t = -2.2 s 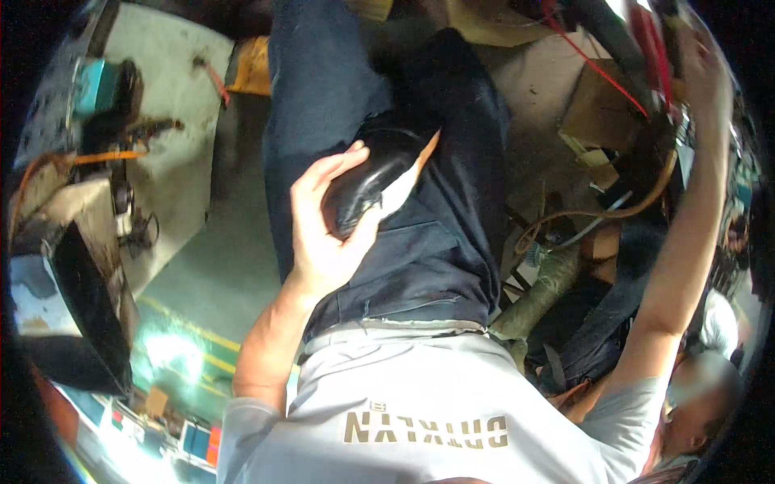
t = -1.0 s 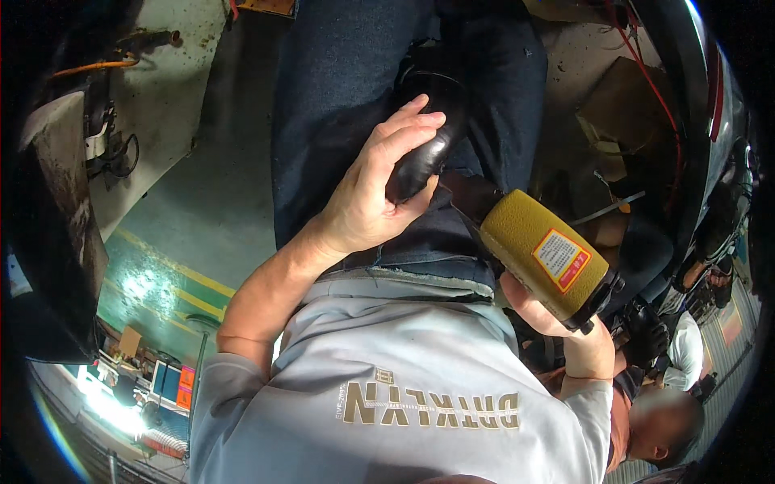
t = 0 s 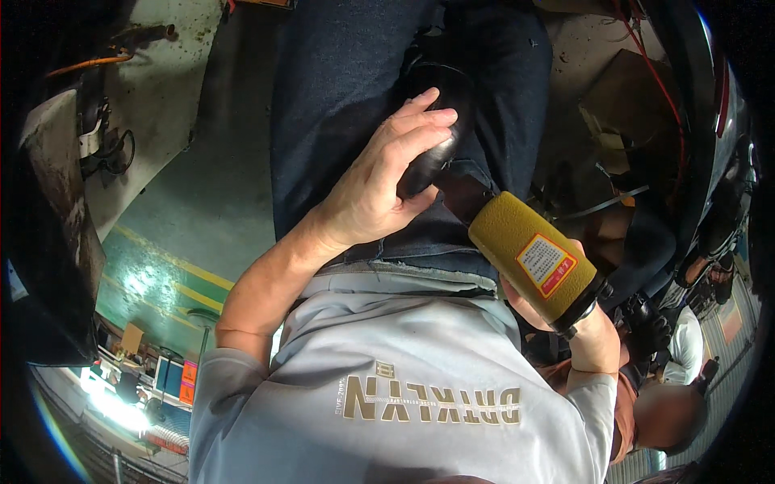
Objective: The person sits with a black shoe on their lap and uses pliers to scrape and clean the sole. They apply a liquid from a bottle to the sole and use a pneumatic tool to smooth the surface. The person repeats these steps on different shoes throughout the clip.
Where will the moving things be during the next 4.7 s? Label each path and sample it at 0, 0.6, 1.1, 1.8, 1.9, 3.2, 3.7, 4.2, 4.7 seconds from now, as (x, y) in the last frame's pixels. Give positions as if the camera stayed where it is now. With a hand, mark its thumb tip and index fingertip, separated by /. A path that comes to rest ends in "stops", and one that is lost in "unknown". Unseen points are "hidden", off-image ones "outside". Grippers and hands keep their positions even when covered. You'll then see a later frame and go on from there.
black leather shoe: (434, 123) (436, 123) (436, 122) (438, 116) (438, 104) (451, 46) (481, 60) (506, 69) (499, 71)
yellow and black pneumatic tool: (527, 254) (521, 259) (500, 284) (530, 290) (637, 268) hidden hidden hidden hidden
red-handled pliers: (723, 92) (723, 92) (723, 92) (723, 92) (723, 92) (723, 95) (710, 130) hidden hidden
left hand: (428, 177)/(447, 133) (425, 177)/(451, 134) (442, 175)/(449, 127) (442, 169)/(454, 123) (438, 163)/(451, 104) (469, 60)/outside (511, 88)/(493, 11) (530, 95)/(510, 18) (530, 94)/(508, 15)
right hand: (499, 303)/(504, 239) (497, 302)/(505, 225) (485, 297)/(492, 238) (521, 291)/(531, 240) (598, 268)/(611, 234) (688, 101)/(689, 88) (640, 127)/(593, 106) (659, 140)/(610, 102) (677, 128)/(621, 124)

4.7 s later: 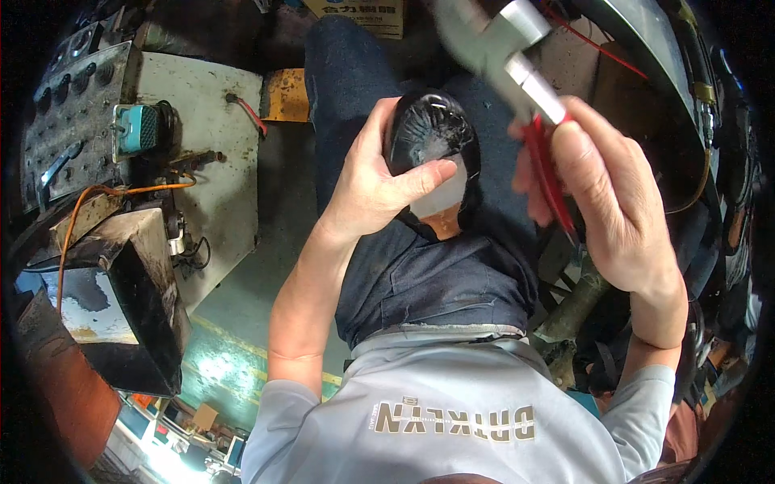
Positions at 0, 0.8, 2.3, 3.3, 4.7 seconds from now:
black leather shoe: (434, 161) (411, 152) (402, 185) (422, 203) (475, 167)
red-handled pliers: (535, 109) (509, 143) (498, 242) (501, 93) (609, 201)
left hand: (456, 170)/(431, 111) (429, 143)/(414, 99) (343, 99)/(419, 102) (437, 187)/(411, 95) (499, 189)/(497, 103)
right hand: (545, 136)/(518, 160) (504, 174)/(497, 155) (469, 284)/(470, 248) (465, 159)/(469, 126) (592, 232)/(580, 183)

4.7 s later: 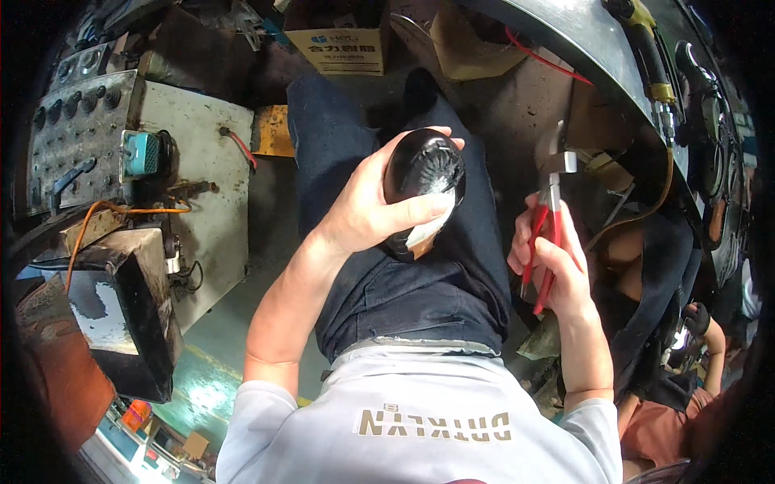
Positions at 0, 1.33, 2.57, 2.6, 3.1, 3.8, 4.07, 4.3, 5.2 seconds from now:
black leather shoe: (424, 191) (422, 159) (436, 168) (437, 169) (424, 178) (405, 210) (421, 218) (404, 225) (409, 218)
red-handled pliers: (551, 208) (540, 151) (484, 189) (492, 185) (615, 48) (569, 15) stops
left hand: (443, 208)/(445, 134) (464, 168)/(451, 142) (452, 183)/(441, 148) (451, 183)/(440, 148) (424, 207)/(416, 173) (314, 108)/(383, 101) (389, 132)/(400, 113) (376, 152)/(374, 121) (383, 182)/(375, 132)
right hand: (541, 240)/(531, 197) (524, 202)/(515, 159) (515, 199)/(493, 182) (515, 202)/(493, 188) (625, 81)/(627, 47) (432, 195)/(390, 217) (455, 208)/(405, 213) (453, 211)/(419, 201) (413, 164)/(400, 135)

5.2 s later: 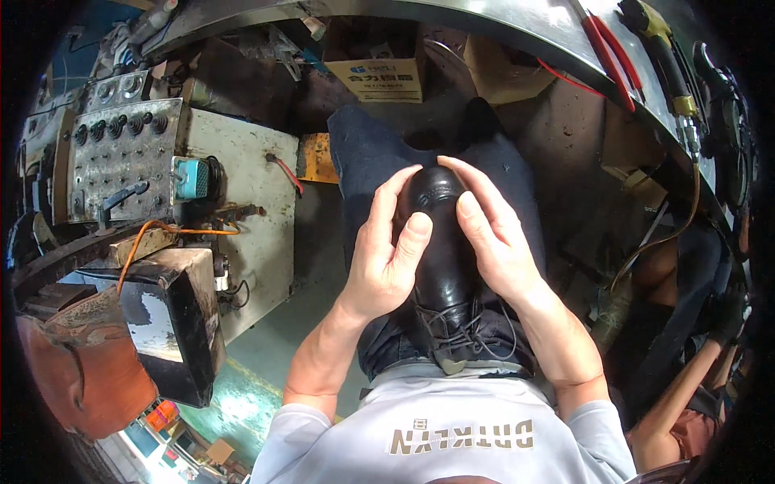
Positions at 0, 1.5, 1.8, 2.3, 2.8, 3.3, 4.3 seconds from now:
black leather shoe: hidden outside outside outside outside outside (292, 76)
left hand: (425, 218)/(416, 171) (436, 198)/(437, 176) (414, 207)/(417, 192) (307, 32)/(316, 20) outside outside (298, 208)/(354, 158)

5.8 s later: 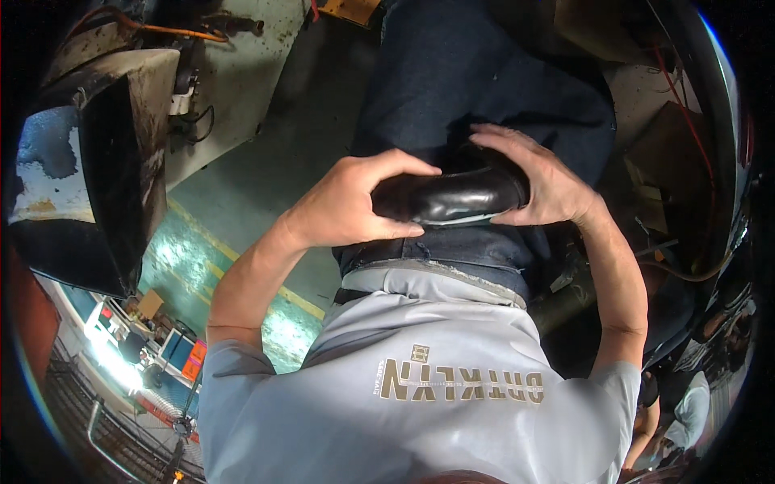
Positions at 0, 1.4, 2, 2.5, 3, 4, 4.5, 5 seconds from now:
red-handled pliers: hidden (670, 212) (530, 224) (519, 221) (487, 221) (489, 241) (492, 243) (499, 237)
black leather shoe: (451, 194) (497, 144) (505, 150) (500, 146) (481, 156) (491, 173) (489, 167) (495, 171)
left hand: (412, 229)/(436, 171) (495, 199)/(481, 170) (506, 216)/(494, 180) (496, 218)/(487, 181) (408, 141)/(477, 169) (472, 194)/(489, 202) (470, 197)/(481, 210) (451, 164)/(494, 188)
right hand: (498, 216)/(476, 136) (663, 202)/(667, 183) (545, 236)/(538, 195) (545, 236)/(539, 213) (512, 234)/(508, 218) (523, 253)/(523, 237) (520, 241)/(512, 231) (526, 233)/(516, 219)

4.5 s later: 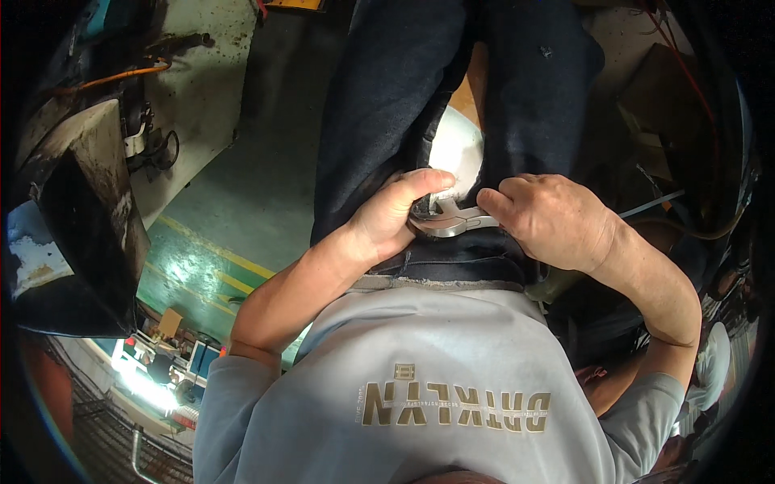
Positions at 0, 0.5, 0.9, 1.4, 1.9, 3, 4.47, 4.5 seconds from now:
red-handled pliers: (478, 218) (486, 211) (486, 220) (507, 210) (522, 216) (513, 207) stops
black leather shoe: (455, 139) (457, 140) (461, 145) (464, 147) (473, 155) (468, 144) (473, 146) (471, 149)
left hand: (443, 173)/(460, 184) (413, 141)/(473, 156) (446, 176)/(467, 191) (425, 156)/(468, 157) (468, 201)/(478, 174) (463, 201)/(461, 167) (467, 167)/(482, 175) (467, 170)/(481, 178)
right hand: (508, 213)/(498, 203) (515, 203)/(501, 190) (516, 206)/(506, 198) (521, 212)/(517, 200) (526, 236)/(531, 225) (510, 225)/(511, 207) (513, 227)/(516, 216) (513, 228)/(517, 217)

